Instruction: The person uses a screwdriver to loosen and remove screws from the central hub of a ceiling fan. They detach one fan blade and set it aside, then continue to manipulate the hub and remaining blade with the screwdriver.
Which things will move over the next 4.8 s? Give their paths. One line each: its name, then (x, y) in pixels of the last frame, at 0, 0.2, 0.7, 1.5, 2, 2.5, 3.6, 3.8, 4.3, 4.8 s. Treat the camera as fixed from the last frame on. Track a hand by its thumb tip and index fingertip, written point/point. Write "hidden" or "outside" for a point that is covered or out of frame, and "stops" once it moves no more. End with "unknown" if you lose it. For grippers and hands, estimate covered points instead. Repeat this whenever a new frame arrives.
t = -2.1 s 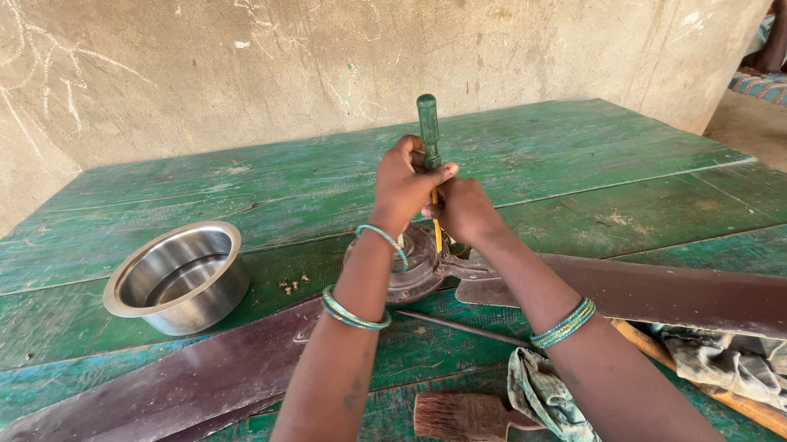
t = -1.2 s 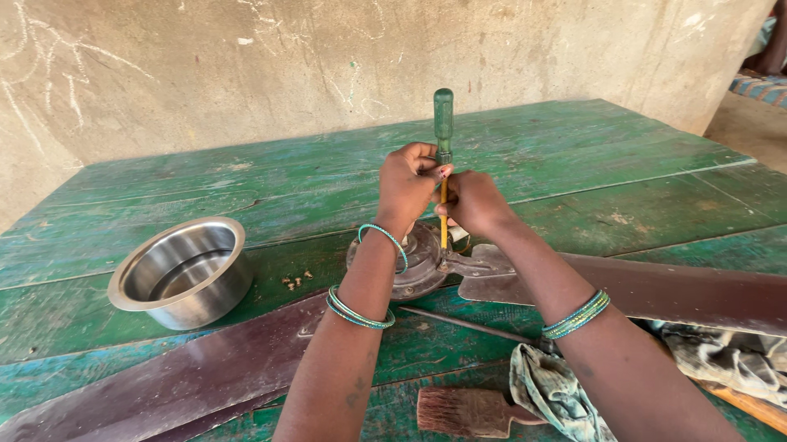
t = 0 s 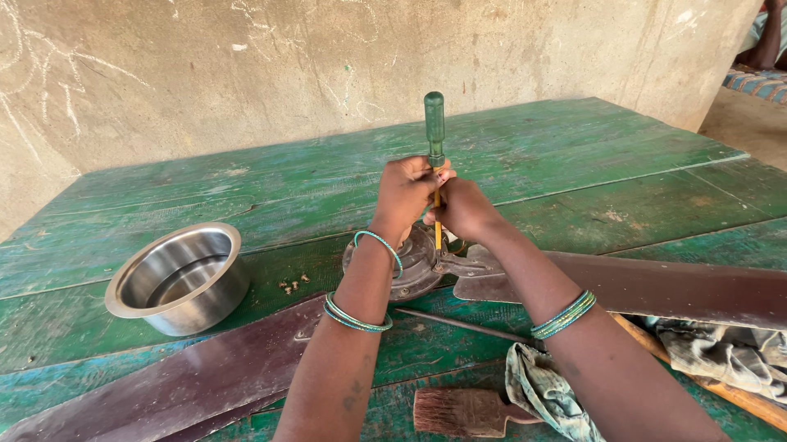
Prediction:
green-handled screwdriver with yellow shaft: (437, 176) (436, 172) (448, 173) (447, 171) (459, 169) (467, 166) (496, 166) (502, 167) (509, 173) (517, 175)
small metal screw: hidden hidden hidden hidden (445, 257) (441, 255) (435, 258) (437, 258) (436, 260) (365, 269)
left hand: (448, 173)/(448, 165) (456, 174)/(434, 172) (447, 173)/(451, 171) (455, 176)/(448, 175) (426, 259)/(430, 257) (443, 268)/(434, 261) (429, 263)/(431, 261) (435, 270)/(432, 262) (428, 269)/(433, 261) (335, 247)/(334, 255)
right hand: (429, 216)/(437, 204) (426, 219)/(442, 206) (437, 218)/(444, 209) (437, 208)/(451, 202) (445, 206)/(451, 207) (449, 202)/(456, 202) (470, 197)/(469, 198) (475, 197)/(474, 198) (479, 199)/(479, 201) (483, 199)/(484, 200)

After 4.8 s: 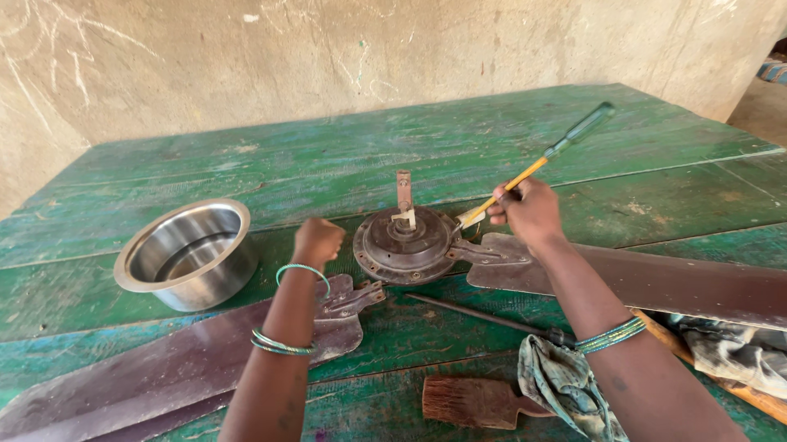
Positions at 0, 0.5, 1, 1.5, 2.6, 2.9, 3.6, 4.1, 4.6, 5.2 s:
green-handled screwdriver with yellow shaft: (536, 166) (528, 146) (527, 145) (527, 142) (510, 143) (509, 143) (503, 143) (508, 143) (508, 143) (493, 144)
small metal screw: (373, 256) (316, 261) (315, 260) hidden hidden hidden hidden hidden hidden hidden
left hand: (344, 232)/(342, 240) (309, 255)/(296, 252) (306, 261)/(303, 257) (393, 230)/(369, 210) (418, 247)/(392, 203) stops
right hand: (499, 189)/(499, 190) (488, 173)/(488, 174) (488, 171)/(487, 173) (496, 178)/(495, 179) (485, 178)/(486, 179) (483, 178)/(485, 179) (478, 181)/(479, 182) (485, 180)/(484, 182) (483, 180)/(484, 182) (473, 180)/(477, 185)

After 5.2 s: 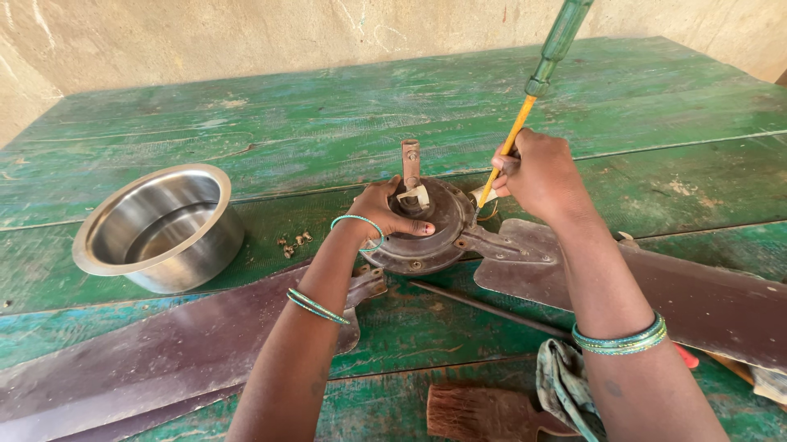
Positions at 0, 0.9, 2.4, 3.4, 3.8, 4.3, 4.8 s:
green-handled screwdriver with yellow shaft: (525, 109) (521, 107) (520, 103) (511, 106) (509, 105) (520, 100) (526, 107)
left hand: (428, 235)/(398, 180) (490, 195)/(488, 192) (491, 187)/(492, 180) (487, 188)/(485, 183) (491, 191)/(486, 179) (499, 189)/(488, 185) (486, 188)/(484, 182)
right hand: (497, 155)/(501, 161) (496, 153)/(500, 156) (512, 51)/(519, 100) (499, 87)/(494, 117) (492, 81)/(504, 130) (499, 97)/(525, 127) (512, 94)/(511, 132)

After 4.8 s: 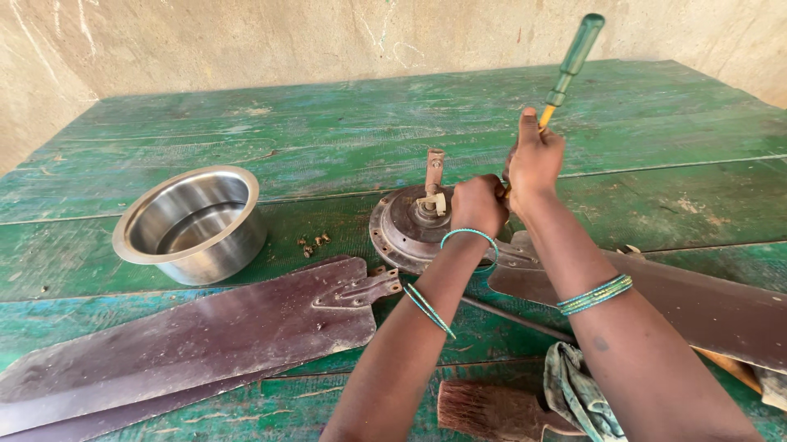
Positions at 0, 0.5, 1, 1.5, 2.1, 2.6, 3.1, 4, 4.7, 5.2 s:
green-handled screwdriver with yellow shaft: (544, 120) (491, 124) (517, 105) (517, 120) (514, 120) (519, 120) (520, 122) (517, 127) (515, 127) (501, 126)
left hand: (502, 197)/(501, 191) (496, 208)/(487, 205) (494, 236)/(487, 213) (481, 255)/(474, 214) (481, 256)/(476, 217) (486, 248)/(481, 214) (499, 204)/(501, 201) (503, 212)/(499, 206) (507, 214)/(501, 206) (498, 214)/(500, 212)
right hand: (531, 108)/(529, 144) (473, 127)/(492, 148) (493, 105)/(511, 132) (494, 123)/(515, 148) (492, 124)/(509, 149) (500, 119)/(507, 145) (497, 129)/(515, 149) (497, 95)/(512, 134) (503, 101)/(508, 141) (486, 108)/(500, 138)

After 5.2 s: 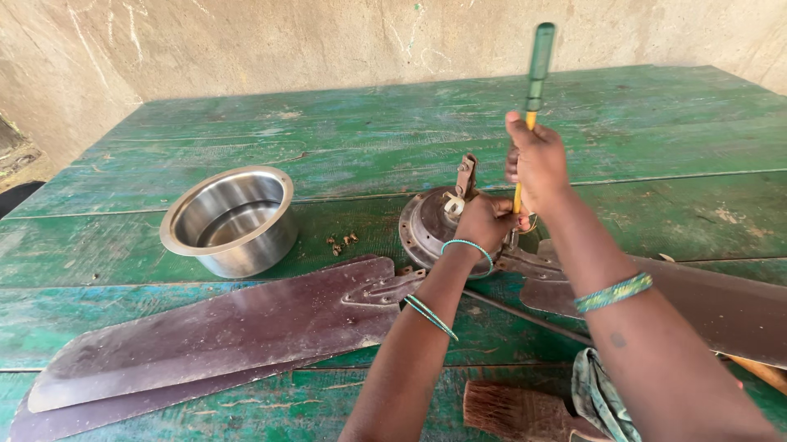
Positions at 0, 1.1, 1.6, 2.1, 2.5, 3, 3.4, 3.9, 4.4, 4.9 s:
green-handled screwdriver with yellow shaft: (528, 133) (533, 136) (542, 140) (523, 144) (527, 143) (519, 149) (518, 149) (532, 149) (533, 151) (516, 157)
left hand: (521, 219)/(524, 217) (529, 232)/(513, 220) (518, 236)/(521, 222) (518, 231)/(517, 227) (514, 230)/(516, 228) (516, 239)/(519, 227) (514, 239)/(516, 230) (521, 243)/(511, 237) (513, 241)/(516, 235) (518, 244)/(522, 239)
right hand: (513, 115)/(526, 144) (548, 126)/(528, 163) (553, 134)/(529, 167) (535, 136)/(513, 166) (539, 139)/(519, 167) (534, 143)/(517, 179) (506, 151)/(509, 182) (528, 142)/(521, 172) (528, 149)/(519, 177) (518, 147)/(519, 186)

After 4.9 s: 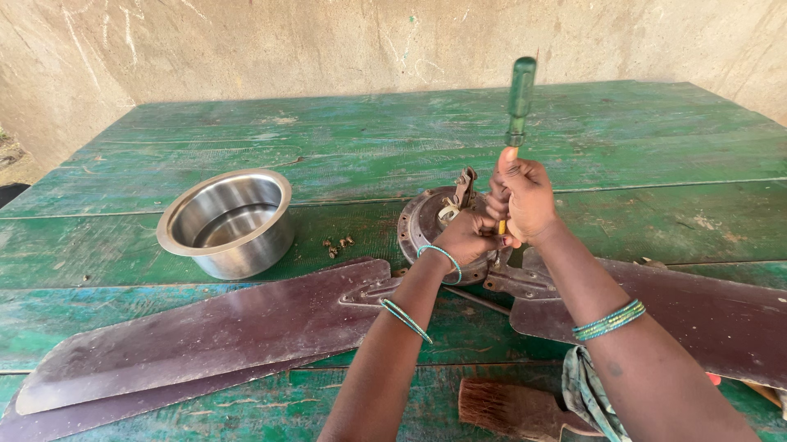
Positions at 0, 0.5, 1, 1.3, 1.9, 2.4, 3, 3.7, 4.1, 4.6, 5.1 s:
green-handled screwdriver with yellow shaft: (510, 160) (501, 153) (515, 159) (515, 152) (515, 161) (513, 158) (511, 157) (527, 141) (558, 152) (564, 164) (562, 214)
left hand: (511, 244)/(515, 239) (502, 237)/(510, 228) (510, 241)/(513, 234) (511, 235)/(514, 230) (512, 245)/(511, 236) (507, 242)/(502, 232) (502, 244)/(510, 233) (503, 241)/(505, 230) (487, 261)/(499, 255) (496, 253)/(503, 240) (489, 266)/(494, 259)
right hand: (513, 150)/(513, 187) (493, 147)/(496, 179) (510, 143)/(517, 180) (502, 139)/(511, 168) (538, 108)/(519, 155) (528, 130)/(509, 166) (535, 129)/(518, 177) (543, 136)/(517, 169) (554, 133)/(551, 173) (563, 148)/(558, 186) (567, 190)/(560, 211)

